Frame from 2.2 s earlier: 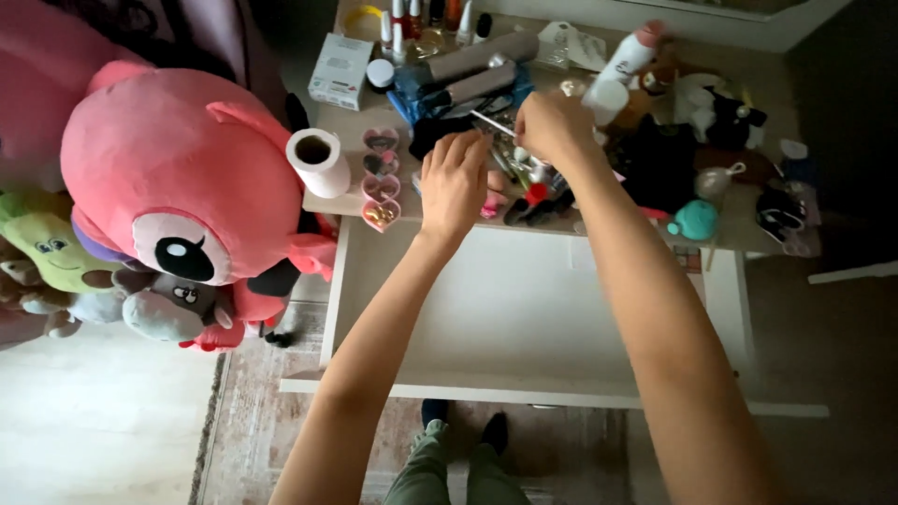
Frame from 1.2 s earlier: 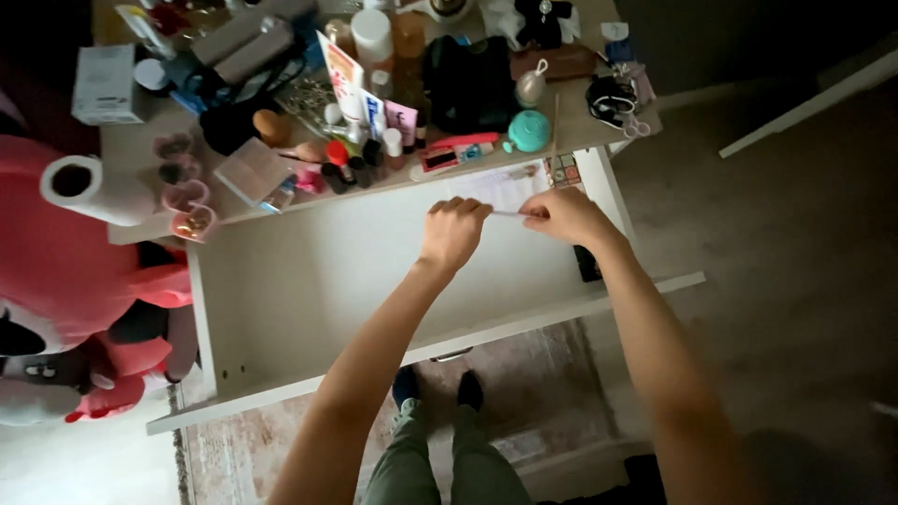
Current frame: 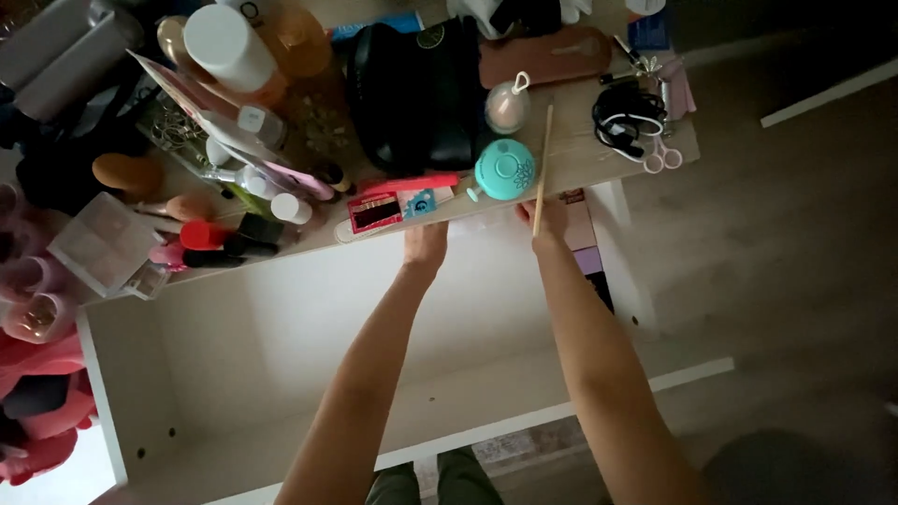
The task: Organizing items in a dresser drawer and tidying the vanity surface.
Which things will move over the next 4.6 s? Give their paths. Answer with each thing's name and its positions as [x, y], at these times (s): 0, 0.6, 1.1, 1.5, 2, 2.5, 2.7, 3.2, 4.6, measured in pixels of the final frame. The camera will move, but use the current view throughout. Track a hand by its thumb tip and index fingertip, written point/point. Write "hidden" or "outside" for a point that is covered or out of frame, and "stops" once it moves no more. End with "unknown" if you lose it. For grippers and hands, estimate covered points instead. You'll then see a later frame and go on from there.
rose-gold makeup brush with fluffy beige head: [168, 209] [168, 209] [168, 209] [168, 209] [168, 209] [168, 209] [168, 209] [175, 173] [64, 202]
left hand: [437, 223]/[443, 211] [437, 231]/[446, 216] [426, 248]/[434, 234] [375, 265]/[379, 254] [203, 280]/[184, 265] [158, 236]/[139, 220] [152, 218]/[136, 199] [148, 195]/[132, 179] [149, 188]/[129, 161]
right hand: [523, 194]/[524, 197] [528, 203]/[527, 207] [489, 215]/[497, 206] [391, 255]/[395, 242] [218, 280]/[200, 278] [185, 169]/[180, 146] [203, 164]/[200, 125] [245, 174]/[242, 153] [183, 182]/[188, 158]

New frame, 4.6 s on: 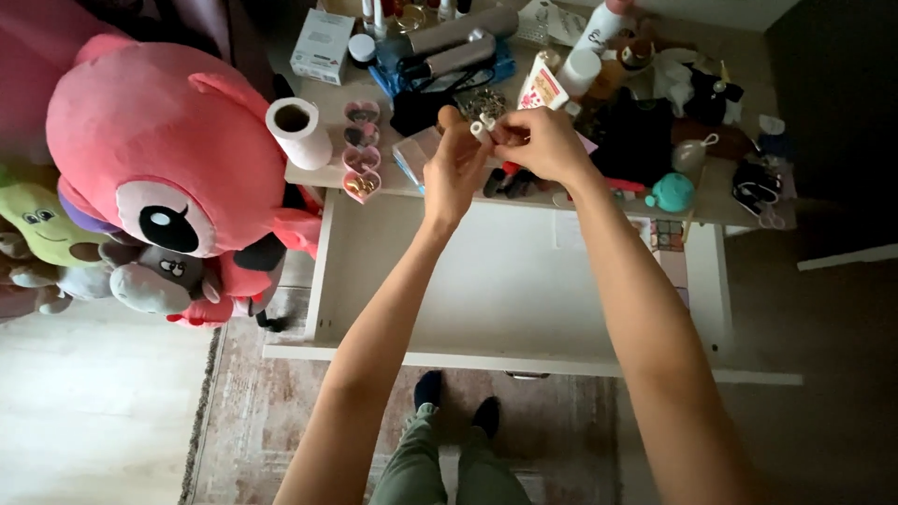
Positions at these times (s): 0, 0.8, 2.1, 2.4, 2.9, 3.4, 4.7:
rose-gold makeup brush with fluffy beige head: [500, 132] [542, 143] [632, 238] [620, 268] [603, 267] [594, 252] [580, 255]
left hand: [484, 147]/[474, 129] [490, 168]/[489, 147] [580, 234]/[594, 218] [577, 264]/[585, 255] [572, 271]/[582, 267] [558, 262]/[565, 254] [544, 269]/[549, 259]
right hand: [497, 151]/[504, 139] [541, 149]/[550, 122] [614, 251]/[623, 217] [617, 278]/[625, 264] [601, 275]/[600, 272] [599, 263]/[599, 257] [584, 271]/[584, 261]

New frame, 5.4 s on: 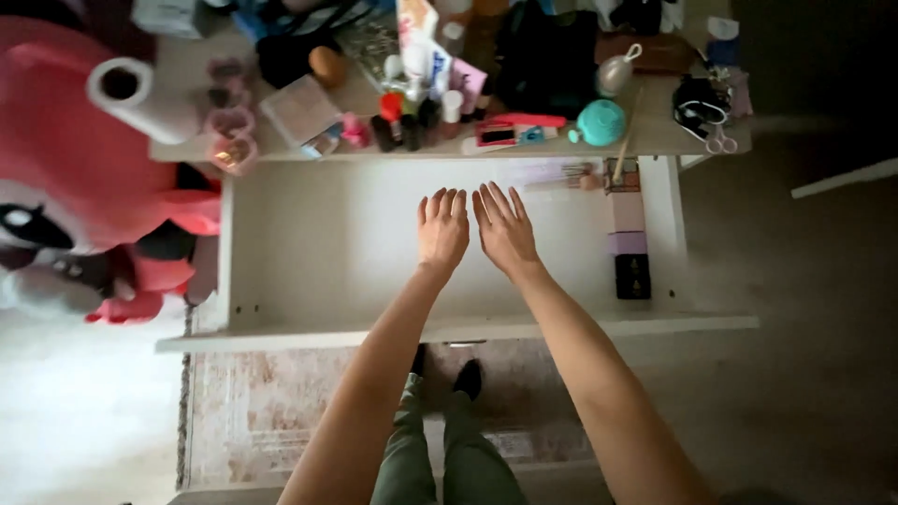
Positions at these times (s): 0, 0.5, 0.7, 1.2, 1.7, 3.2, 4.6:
left hand: [461, 213]/[461, 193] [410, 200]/[401, 165] [385, 175]/[373, 132] [349, 109]/[322, 54] [341, 100]/[332, 50] [335, 98]/[325, 58] [357, 119]/[348, 86]
right hand: [483, 216]/[477, 194] [421, 204]/[414, 170] [401, 176]/[394, 139] [404, 70]/[400, 19] [412, 89]/[424, 72] [426, 93]/[435, 74] [387, 45]/[397, 33]

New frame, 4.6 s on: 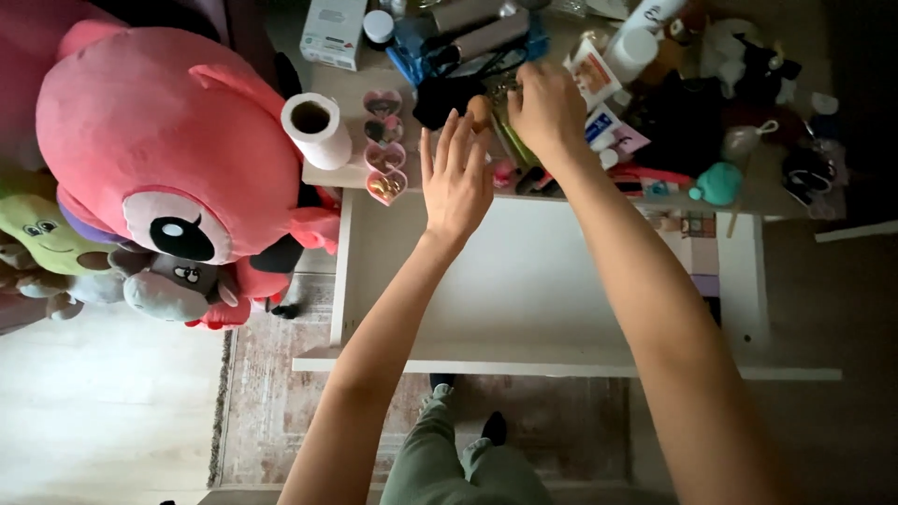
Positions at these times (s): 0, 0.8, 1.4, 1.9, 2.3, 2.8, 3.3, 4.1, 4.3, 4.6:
left hand: [479, 163]/[481, 133] [531, 292]/[539, 262] [522, 305]/[506, 270] [518, 313]/[499, 280] [522, 314]/[503, 282] stops
right hand: [513, 94]/[524, 84] [575, 299]/[586, 276] [547, 314]/[573, 280] [544, 322]/[572, 285] stops

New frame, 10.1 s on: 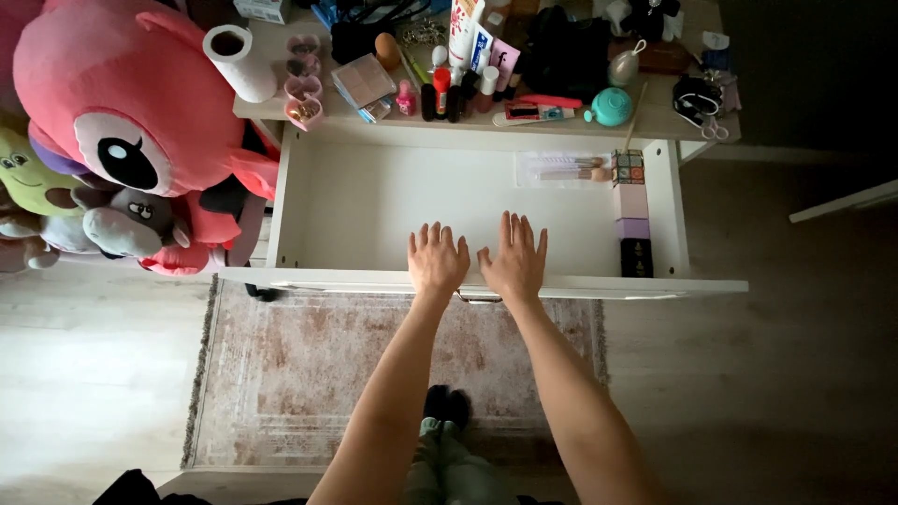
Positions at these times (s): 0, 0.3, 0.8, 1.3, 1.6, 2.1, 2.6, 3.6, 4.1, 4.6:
clear plastic brush tray: [563, 170] [563, 170] [563, 170] [563, 170] [563, 170] [560, 172] [529, 174] [492, 187] [481, 189] [476, 183]
left hand: [461, 238]/[444, 228] [460, 232]/[438, 224] [454, 232]/[448, 231] [495, 195]/[491, 197] [507, 182]/[498, 184] [510, 182]/[505, 184] [475, 176]/[471, 178] [443, 183]/[435, 182] [429, 184]/[425, 184] [421, 179]/[417, 178]
right hand: [483, 249]/[510, 212] [481, 251]/[507, 211] [490, 233]/[525, 205] [557, 209]/[585, 175] [553, 208]/[577, 170] [550, 208]/[570, 169] [543, 217]/[564, 179] [535, 185]/[546, 186] [535, 183]/[539, 183] [528, 179]/[534, 178]

